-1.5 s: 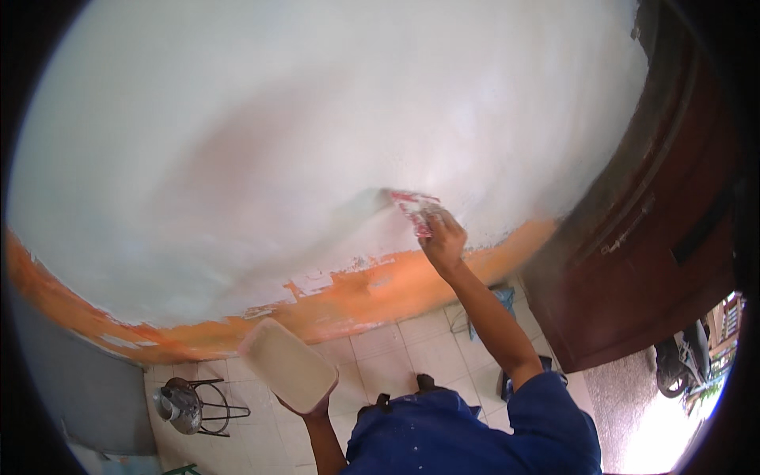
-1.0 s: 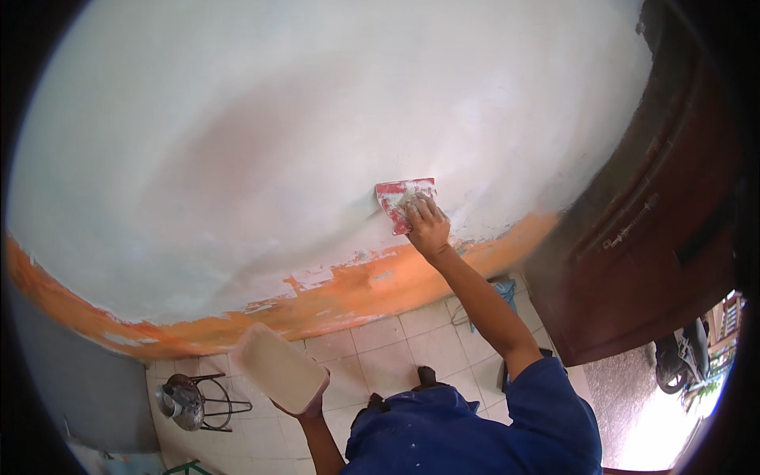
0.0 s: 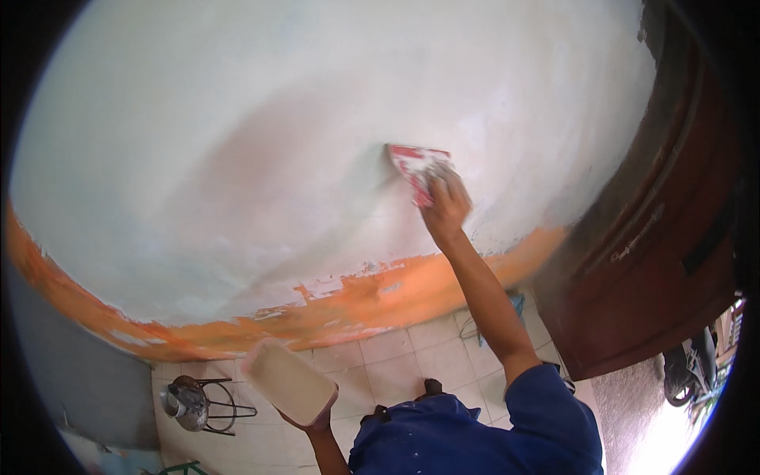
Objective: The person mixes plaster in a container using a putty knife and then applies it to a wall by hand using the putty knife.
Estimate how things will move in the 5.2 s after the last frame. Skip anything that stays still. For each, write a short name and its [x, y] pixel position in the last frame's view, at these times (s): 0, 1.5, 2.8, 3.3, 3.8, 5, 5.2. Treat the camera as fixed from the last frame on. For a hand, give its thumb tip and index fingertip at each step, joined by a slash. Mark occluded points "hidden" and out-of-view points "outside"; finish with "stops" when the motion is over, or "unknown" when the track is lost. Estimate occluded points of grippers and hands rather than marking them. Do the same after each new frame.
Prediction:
red putty knife: [419, 167] [482, 200] [455, 222] [462, 248] [462, 215] [464, 210] [451, 237]
rectangular plastic plaster container: [289, 382] [302, 390] [353, 387] [334, 388] [336, 390] [346, 391] [349, 391]
left hand: [276, 399]/[289, 369] [300, 411]/[309, 386] [342, 398]/[351, 369] [333, 404]/[328, 380] [334, 405]/[333, 376] [339, 404]/[342, 377] [346, 400]/[346, 374]
right hand: [422, 195]/[425, 185] [477, 216]/[483, 211] [451, 233]/[453, 229] [466, 261]/[469, 259] [476, 215]/[479, 214] [461, 229]/[462, 221] [450, 250]/[449, 243]

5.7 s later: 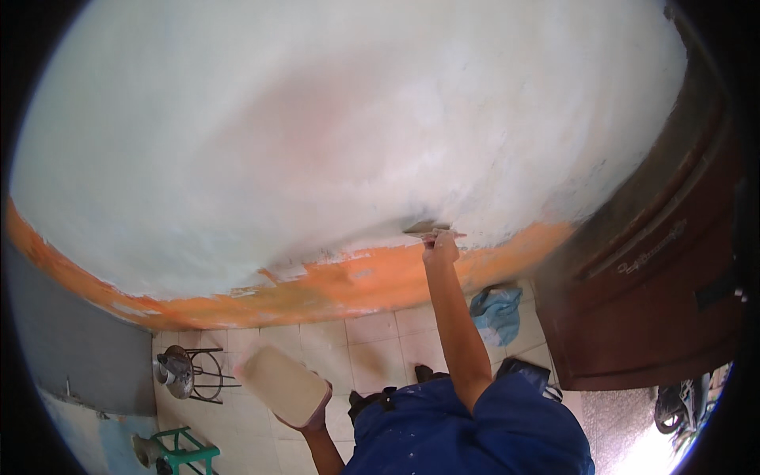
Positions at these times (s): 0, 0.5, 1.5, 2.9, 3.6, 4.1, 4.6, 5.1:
red putty knife: [435, 234] [452, 210] [479, 231] [428, 268] [424, 263] [406, 266] [445, 220] [507, 154]
rectangular plastic plaster container: [283, 387] [279, 377] [277, 387] [295, 398] [289, 400] [298, 393] [293, 396] [302, 383]
left hand: [272, 398]/[282, 370] [269, 391]/[279, 362] [265, 399]/[276, 371] [288, 410]/[296, 385] [280, 413]/[289, 385] [289, 407]/[299, 379] [284, 407]/[293, 379] [289, 395]/[302, 369]
right hand: [439, 229]/[441, 224] [458, 212]/[465, 207] [465, 245]/[475, 230] [437, 279]/[430, 264] [435, 275]/[425, 263] [413, 276]/[401, 264] [454, 241]/[443, 226] [511, 189]/[505, 168]

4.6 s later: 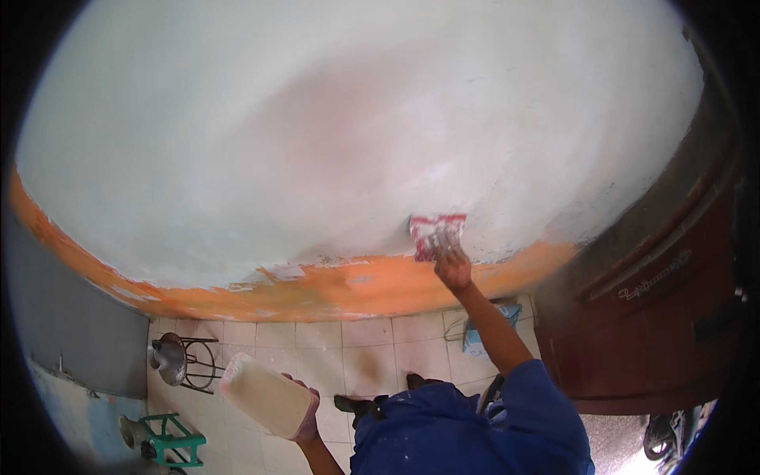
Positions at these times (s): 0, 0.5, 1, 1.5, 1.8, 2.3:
red putty knife: [436, 233] [500, 167] [471, 214] [464, 263] [494, 244] [480, 148]
rectangular plastic plaster container: [268, 395] [276, 384] [285, 370] [304, 364] [319, 359] [318, 354]
left hand: [259, 404]/[270, 379] [263, 394]/[277, 370] [270, 380]/[292, 357] [294, 371]/[314, 351] [302, 373]/[324, 346] [299, 370]/[319, 344]
right hand: [444, 254]/[433, 239] [504, 204]/[497, 182] [492, 239]/[479, 221] [468, 278]/[467, 272] [501, 260]/[501, 253] [481, 177]/[486, 145]

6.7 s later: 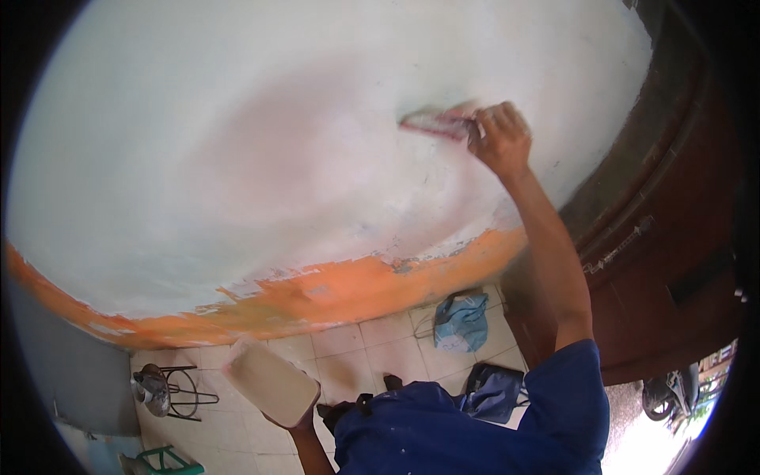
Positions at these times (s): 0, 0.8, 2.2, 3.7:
red putty knife: [439, 123] [403, 254] [431, 199] [372, 318]
rectangular plastic plaster container: hidden [274, 386] [266, 377] [359, 339]
right hand: [474, 125]/[476, 120] [414, 266]/[402, 252] [430, 223]/[429, 214] [382, 325]/[380, 308]

